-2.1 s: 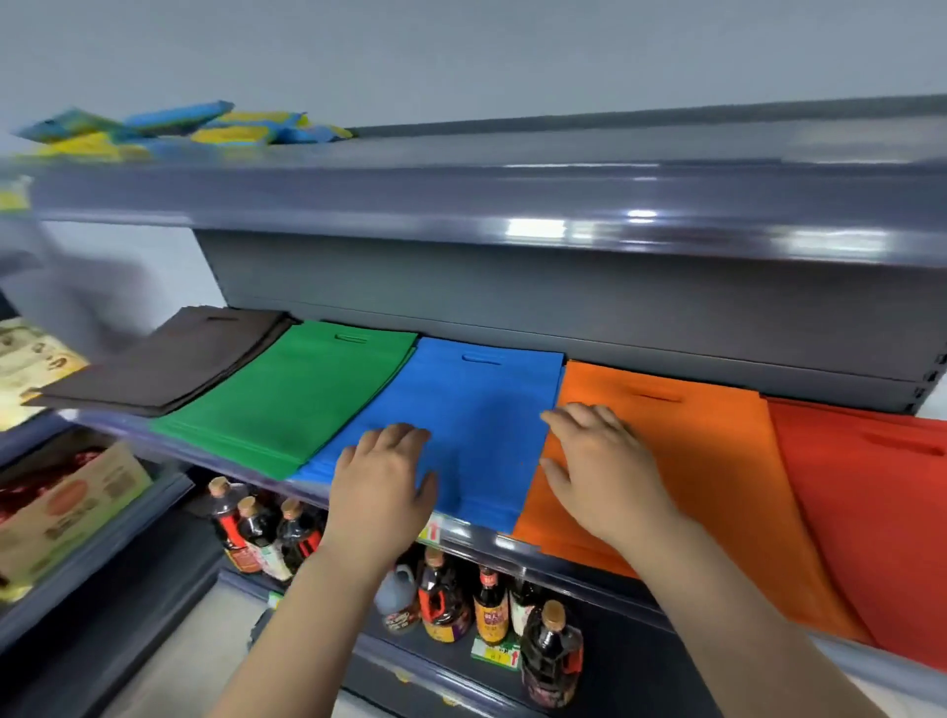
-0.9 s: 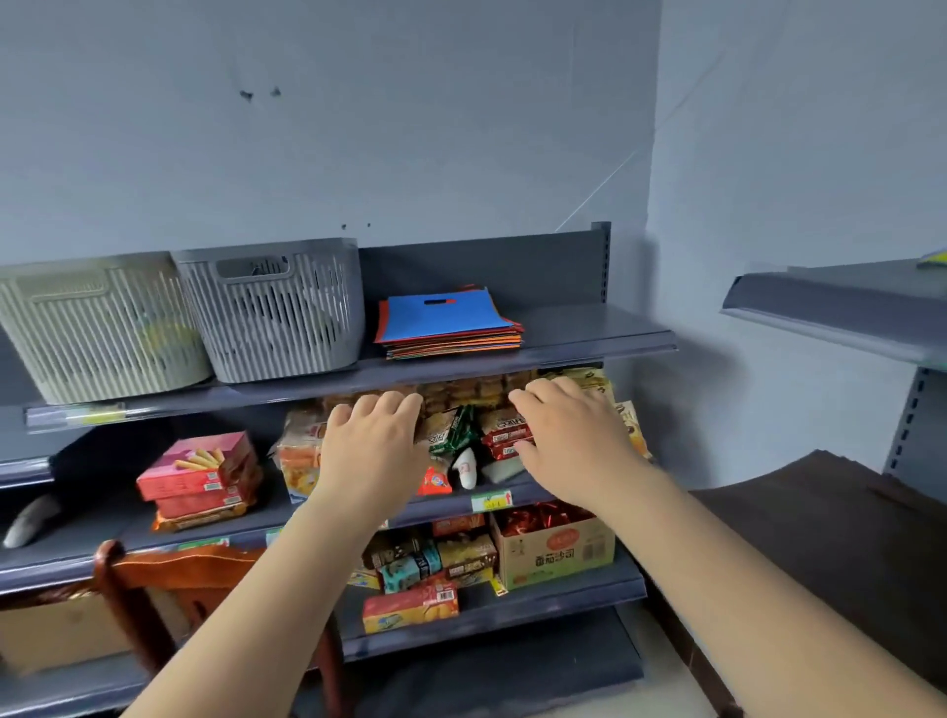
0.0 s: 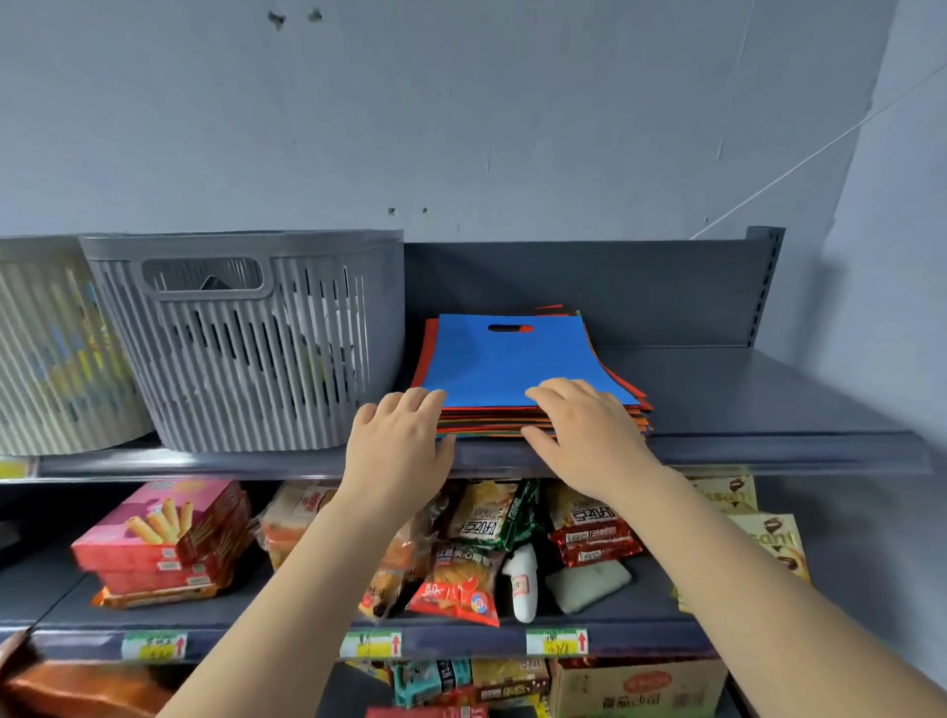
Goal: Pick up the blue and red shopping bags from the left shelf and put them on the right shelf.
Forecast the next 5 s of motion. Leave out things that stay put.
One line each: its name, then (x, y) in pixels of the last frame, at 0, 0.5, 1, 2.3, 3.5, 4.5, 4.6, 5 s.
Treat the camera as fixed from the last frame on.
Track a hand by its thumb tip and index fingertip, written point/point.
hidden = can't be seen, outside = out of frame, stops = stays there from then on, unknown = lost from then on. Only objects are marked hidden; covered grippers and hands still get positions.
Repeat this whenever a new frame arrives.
blue shopping bag: (518, 360) (518, 358) (528, 348) (543, 339) (531, 376) (562, 373) (571, 377) (573, 390)
pair of red shopping bags: (426, 352) (426, 352) (482, 388) (492, 364) (424, 378) (449, 315) (455, 325) (454, 365)
left hand: (450, 428)/(440, 389) (434, 422)/(427, 389) (430, 421)/(430, 403) (440, 359)/(445, 359) (426, 380)/(428, 400) (442, 418)/(458, 382) (453, 430)/(465, 397) (451, 425)/(461, 389)
right hand: (519, 417)/(520, 379) (520, 395)/(525, 380) (579, 364)/(595, 391) (562, 363)/(586, 392) (566, 428)/(558, 418) (657, 413)/(644, 418) (661, 424)/(649, 419) (661, 413)/(654, 402)

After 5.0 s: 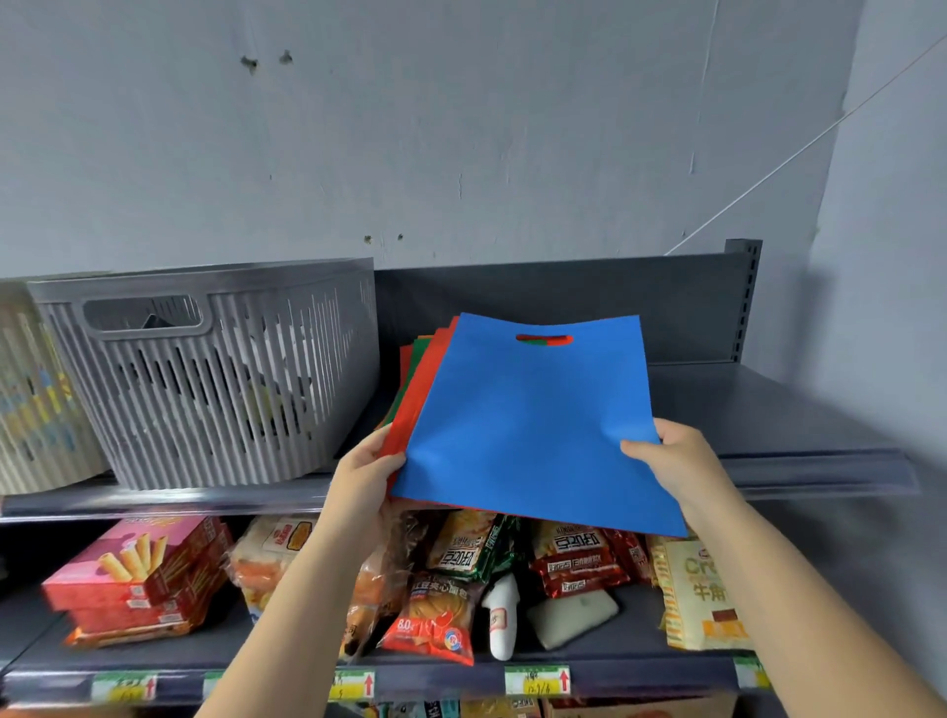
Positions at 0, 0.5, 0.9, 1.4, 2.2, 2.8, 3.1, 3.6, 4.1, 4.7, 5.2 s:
blue shopping bag: (537, 416) (553, 352) (631, 461) outside hidden hidden hidden hidden hidden hidden hidden
pair of red shopping bags: (419, 392) (393, 322) (414, 399) outside hidden hidden hidden hidden hidden hidden hidden
left hand: (402, 457)/(414, 419) (391, 427)/(395, 389) (441, 474)/(447, 433) outside unknown
right hand: (620, 440)/(612, 428) (642, 400)/(632, 384) (747, 563)/(735, 529) unknown

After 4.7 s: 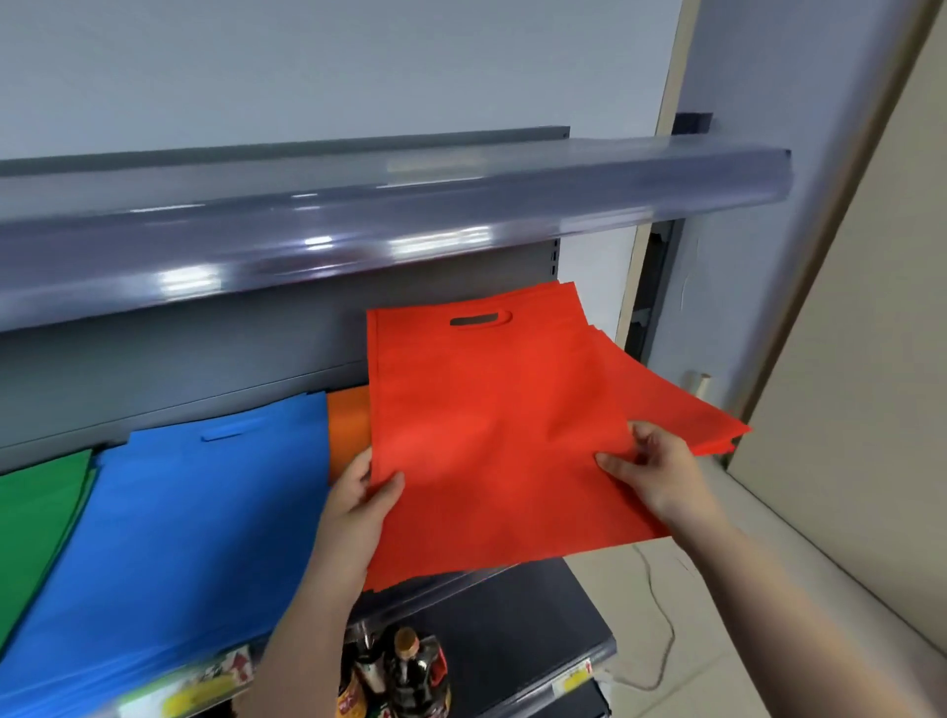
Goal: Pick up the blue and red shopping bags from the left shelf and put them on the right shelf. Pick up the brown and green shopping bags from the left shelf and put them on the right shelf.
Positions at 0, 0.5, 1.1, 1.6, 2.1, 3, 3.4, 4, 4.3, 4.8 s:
pair of red shopping bags: (496, 440) (615, 391) (646, 390) (666, 389) hidden hidden hidden hidden hidden hidden
left hand: (403, 472)/(407, 440) (528, 423)/(523, 404) (559, 429)/(534, 424) (478, 450)/(435, 415) outside unknown
right hand: (595, 461)/(601, 447) (676, 403)/(678, 393) (677, 394)/(674, 372) (549, 400)/(527, 378) outside unknown

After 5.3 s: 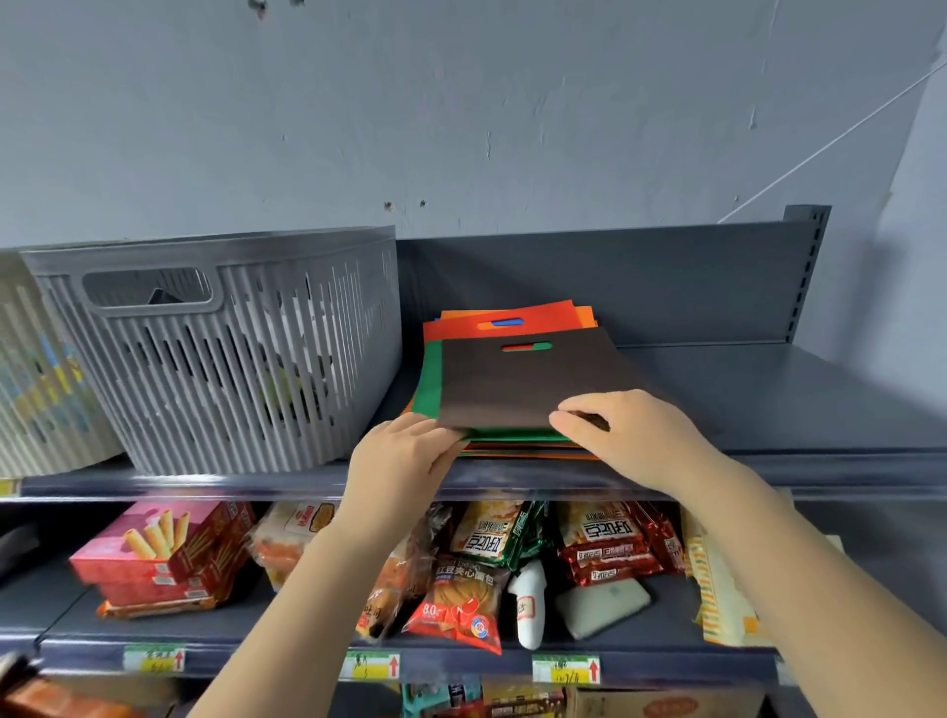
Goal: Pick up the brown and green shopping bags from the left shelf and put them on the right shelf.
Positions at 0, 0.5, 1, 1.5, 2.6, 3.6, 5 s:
brown shopping bag: (533, 380) (531, 424) (537, 484) (691, 683) hidden hidden hidden
green shopping bag: (429, 382) (389, 419) (392, 475) (520, 574) outside outside hidden
left hand: (451, 432)/(450, 455) (411, 500)/(418, 497) (366, 509)/(389, 512) outside/(500, 648) outside (768, 655)/(810, 643) unknown
right hand: (554, 407)/(550, 407) (635, 458)/(634, 464) (657, 578)/(648, 549) outside unknown

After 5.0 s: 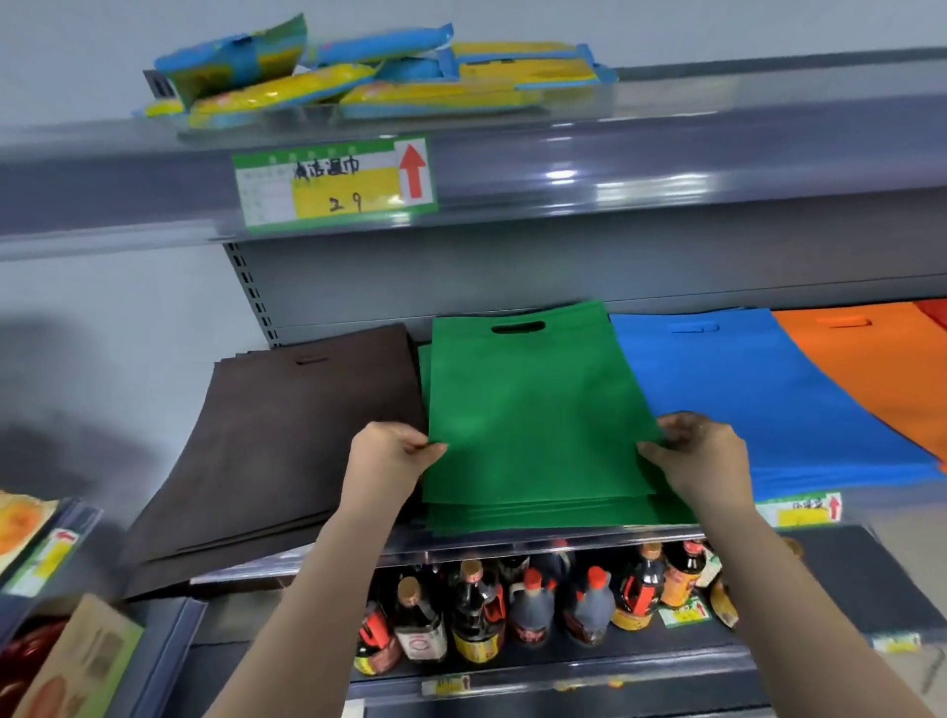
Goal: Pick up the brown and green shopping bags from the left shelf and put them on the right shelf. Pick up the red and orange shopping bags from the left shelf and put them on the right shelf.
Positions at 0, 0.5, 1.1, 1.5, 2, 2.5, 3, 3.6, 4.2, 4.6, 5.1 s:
green shopping bag: (536, 410) (445, 386) stops
left hand: (439, 440)/(425, 443) (295, 486)/(270, 452) outside unknown
right hand: (641, 443)/(658, 425) (426, 411)/(417, 365) outside unknown

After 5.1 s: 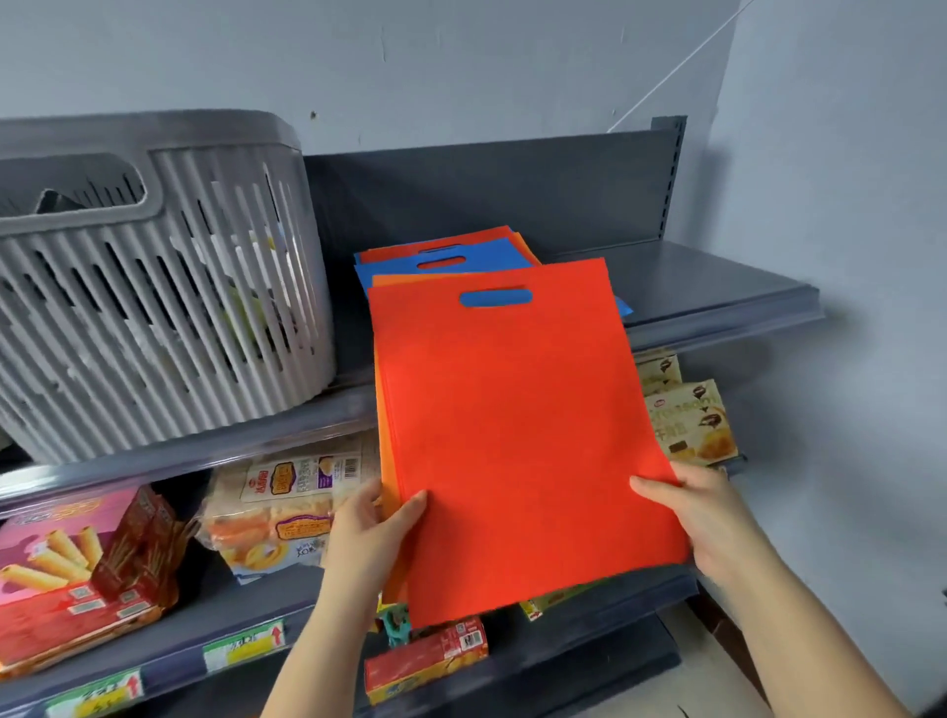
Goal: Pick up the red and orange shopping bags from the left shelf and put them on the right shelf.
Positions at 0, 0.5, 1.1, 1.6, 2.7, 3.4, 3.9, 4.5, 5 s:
red shopping bag: (518, 437) (747, 547) outside hidden hidden hidden hidden hidden hidden
orange shopping bag: (385, 444) (595, 461) outside hidden hidden hidden hidden hidden hidden
left hand: (428, 492)/(421, 480) (610, 533)/(615, 509) outside unknown
right hand: (625, 482)/(619, 466) (907, 658)/(898, 654) unknown

